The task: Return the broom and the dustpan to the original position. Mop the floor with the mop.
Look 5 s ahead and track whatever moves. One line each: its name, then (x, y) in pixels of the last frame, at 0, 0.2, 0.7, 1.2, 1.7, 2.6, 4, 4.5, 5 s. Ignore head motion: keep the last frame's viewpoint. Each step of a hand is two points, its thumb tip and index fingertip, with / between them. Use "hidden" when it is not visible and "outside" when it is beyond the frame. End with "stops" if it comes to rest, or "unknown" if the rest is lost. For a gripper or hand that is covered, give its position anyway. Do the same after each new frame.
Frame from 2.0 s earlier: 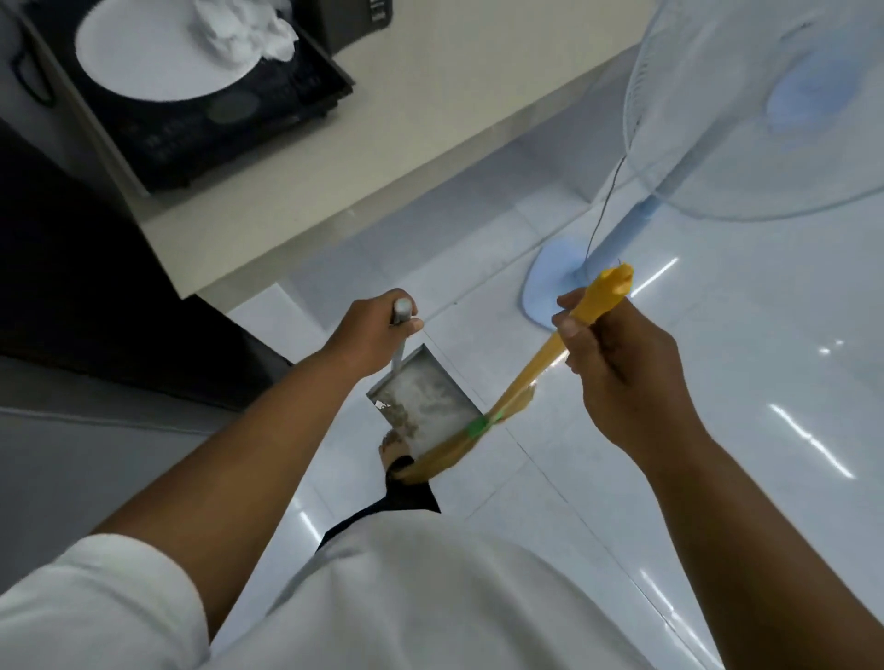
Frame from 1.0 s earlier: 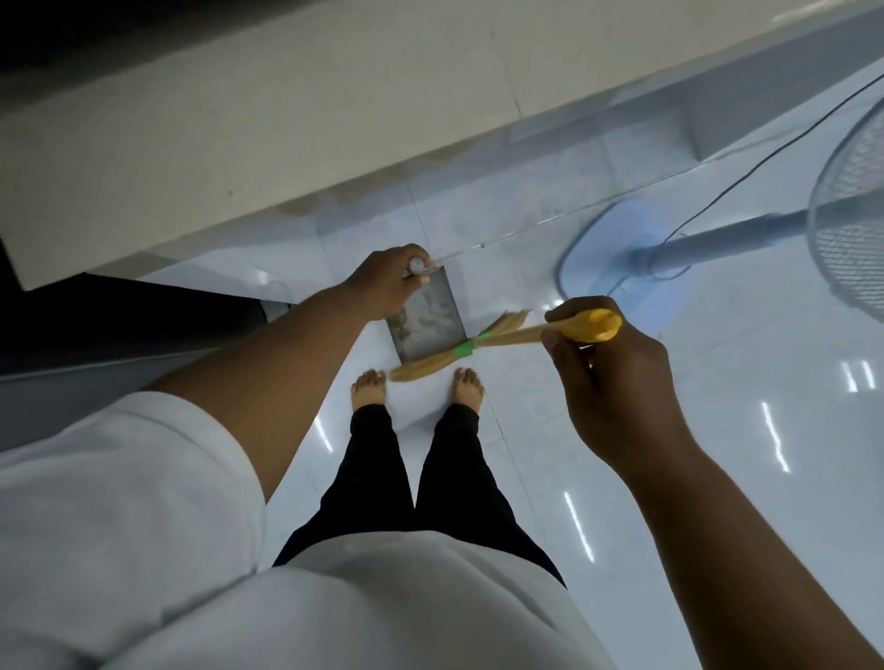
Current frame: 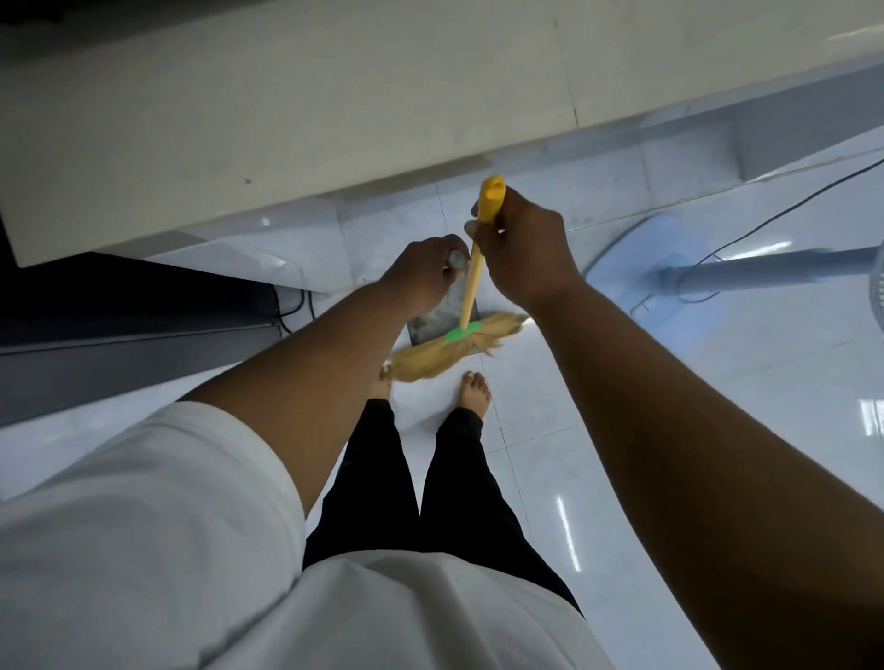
left hand: (452, 261)/(462, 258) (450, 263)/(458, 261) (464, 273)/(457, 265) (429, 269)/(414, 225) (237, 296)/(138, 211) outside outside outside outside
right hand: (475, 223)/(483, 221) (472, 199)/(476, 197) (461, 198)/(474, 192) (480, 254)/(503, 226) (349, 262)/(373, 143) outside outside outside outside

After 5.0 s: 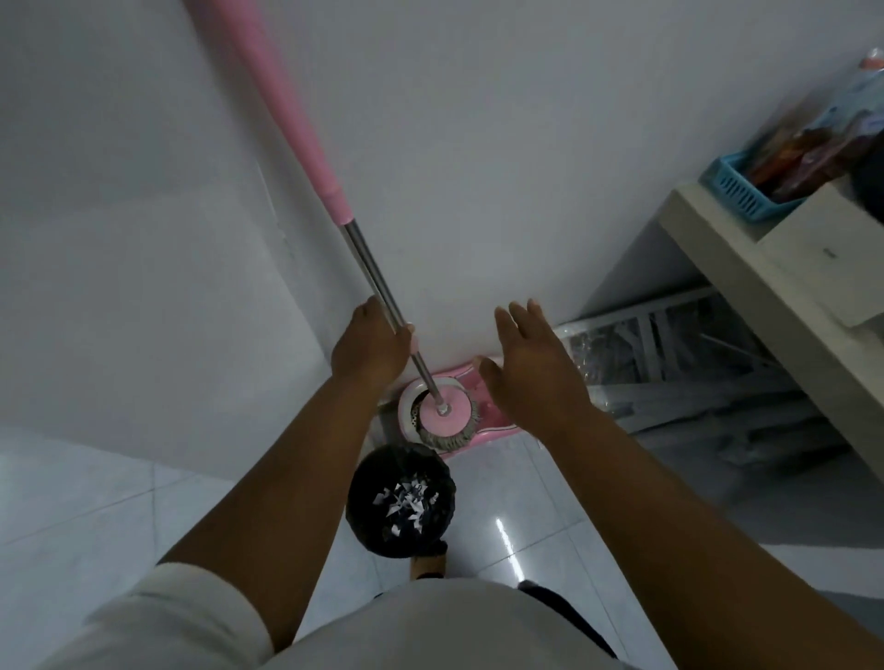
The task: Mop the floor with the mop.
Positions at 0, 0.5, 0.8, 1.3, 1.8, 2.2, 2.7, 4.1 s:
pink spin mop: (373, 273) (395, 275) (482, 279) (548, 262) (779, 364) outside outside outside
left hand: (408, 321)/(373, 298) (406, 272)/(396, 274) (485, 297)/(486, 285) (557, 261)/(556, 248) (791, 369)/(801, 368) outside outside outside
right hand: (481, 355)/(505, 306) (478, 299)/(494, 254) (492, 262)/(500, 235) (577, 206)/(585, 194) (857, 318)/(882, 304) outside outside unknown

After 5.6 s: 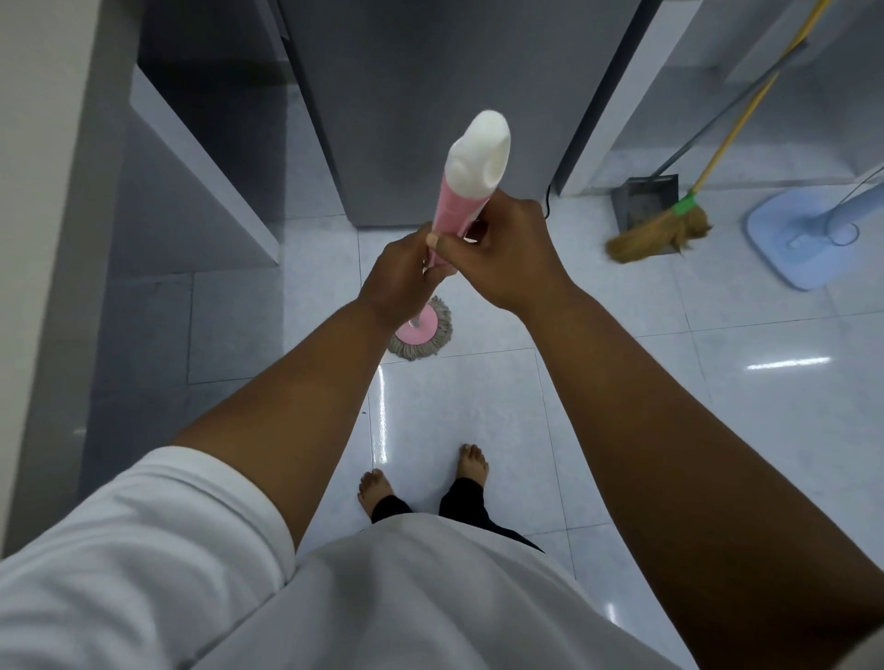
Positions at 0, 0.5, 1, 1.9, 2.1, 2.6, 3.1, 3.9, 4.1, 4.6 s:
pink spin mop: (435, 263) (473, 289) (564, 357) (509, 323) (463, 308) (332, 250) (344, 225) (272, 138) (235, 118) (225, 138)
left hand: (450, 260)/(447, 246) (487, 301)/(489, 289) (569, 371)/(564, 362) (515, 341)/(517, 324) (467, 329)/(471, 321) (353, 282)/(357, 254) (382, 257)/(379, 243) (311, 177)/(307, 166) (266, 155)/(268, 139) (255, 175)/(261, 150)
right hand: (428, 230)/(446, 195) (497, 288)/(505, 268) (634, 397)/(641, 361) (594, 377)/(584, 327) (528, 370)/(521, 325) (356, 291)/(353, 254) (369, 238)/(369, 209) (298, 147)/(290, 119) (252, 133)/(244, 106) (236, 165)/(228, 130)

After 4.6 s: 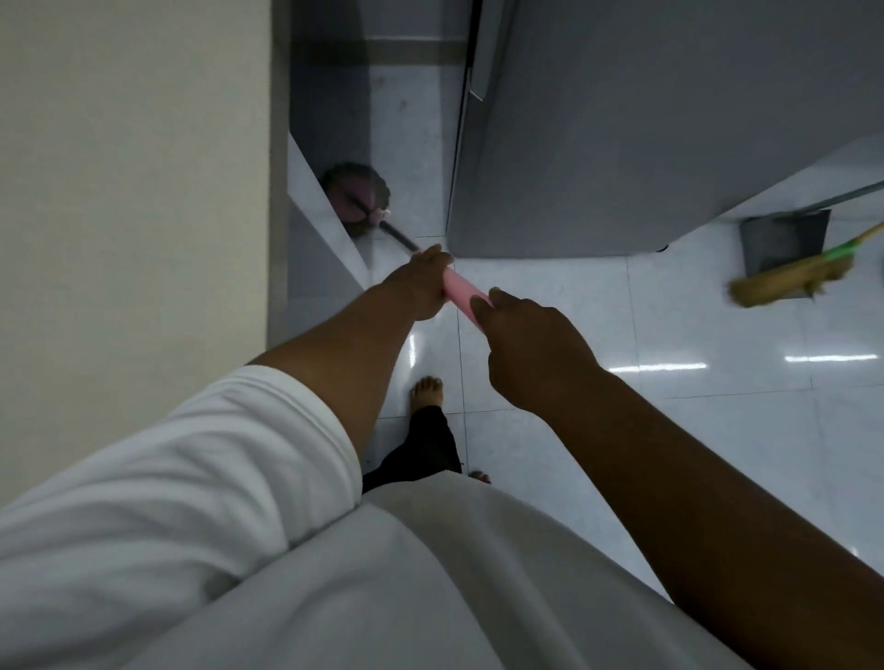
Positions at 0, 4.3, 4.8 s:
pink spin mop: (438, 271) (497, 352) (467, 289)
left hand: (448, 294)/(448, 254) (509, 333)/(500, 336) (489, 287)/(481, 281)
right hand: (494, 351)/(479, 297) (536, 458)/(527, 423) (475, 377)/(486, 330)

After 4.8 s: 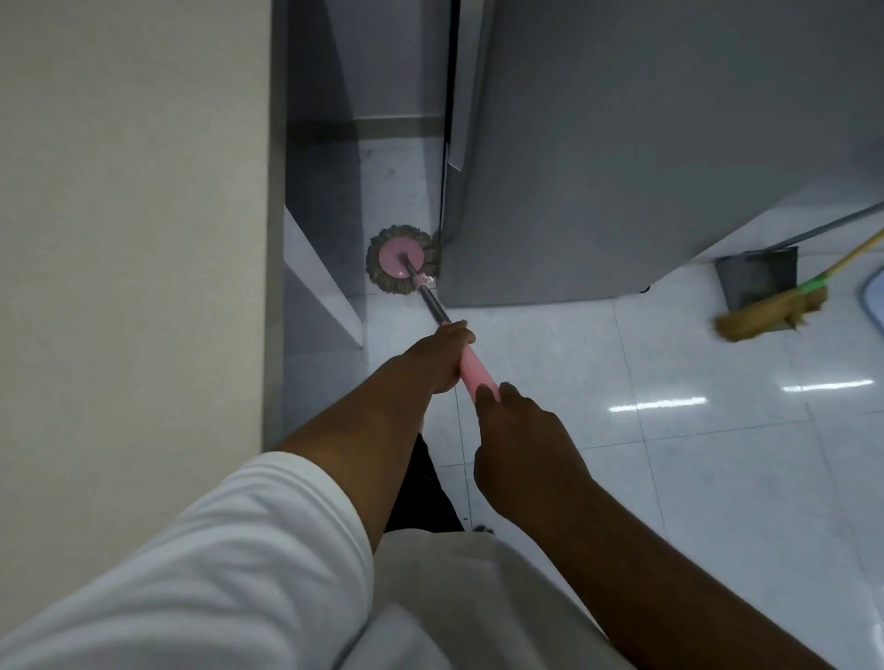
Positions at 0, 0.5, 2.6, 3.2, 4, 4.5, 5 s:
pink spin mop: (456, 343) (411, 200) (356, 186) (410, 256) (559, 432) (454, 349) (469, 359)
left hand: (478, 338)/(470, 333) (427, 206)/(436, 216) (370, 201)/(363, 203) (423, 267)/(411, 257) (558, 445)/(549, 406) (459, 355)/(464, 325) (472, 376)/(472, 341)
right hand: (467, 430)/(475, 383) (430, 243)/(428, 227) (392, 215)/(375, 198) (460, 307)/(447, 282) (669, 538)/(641, 498) (504, 431)/(491, 389) (536, 435)/(519, 406)

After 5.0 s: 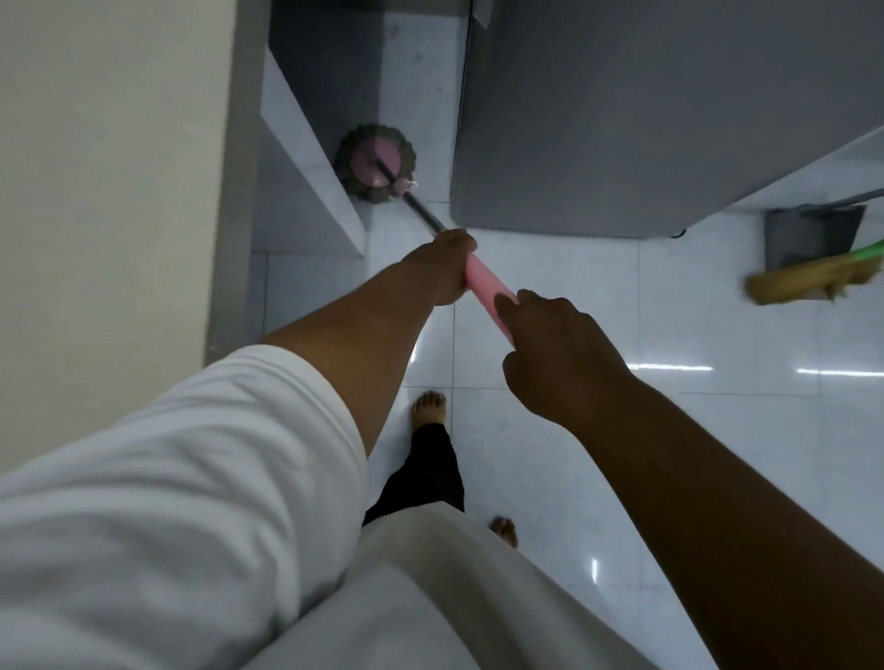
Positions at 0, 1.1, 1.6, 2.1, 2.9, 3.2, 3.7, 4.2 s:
pink spin mop: (459, 256) (509, 559) (337, 406) (296, 336) (608, 384) (575, 384) (382, 375) (342, 368)
left hand: (462, 283)/(469, 244) (519, 538)/(515, 503) (374, 410)/(359, 377) (327, 339)/(306, 313) (614, 377)/(579, 353) (584, 371)/(551, 347) (416, 365)/(391, 340) (369, 364)/(347, 337)
right hand: (515, 342)/(503, 309) outside (434, 502)/(405, 462) (383, 394)/(355, 363) (815, 420)/(747, 404) (769, 422)/(706, 403) (502, 413)/(466, 395) (447, 407)/(407, 387)

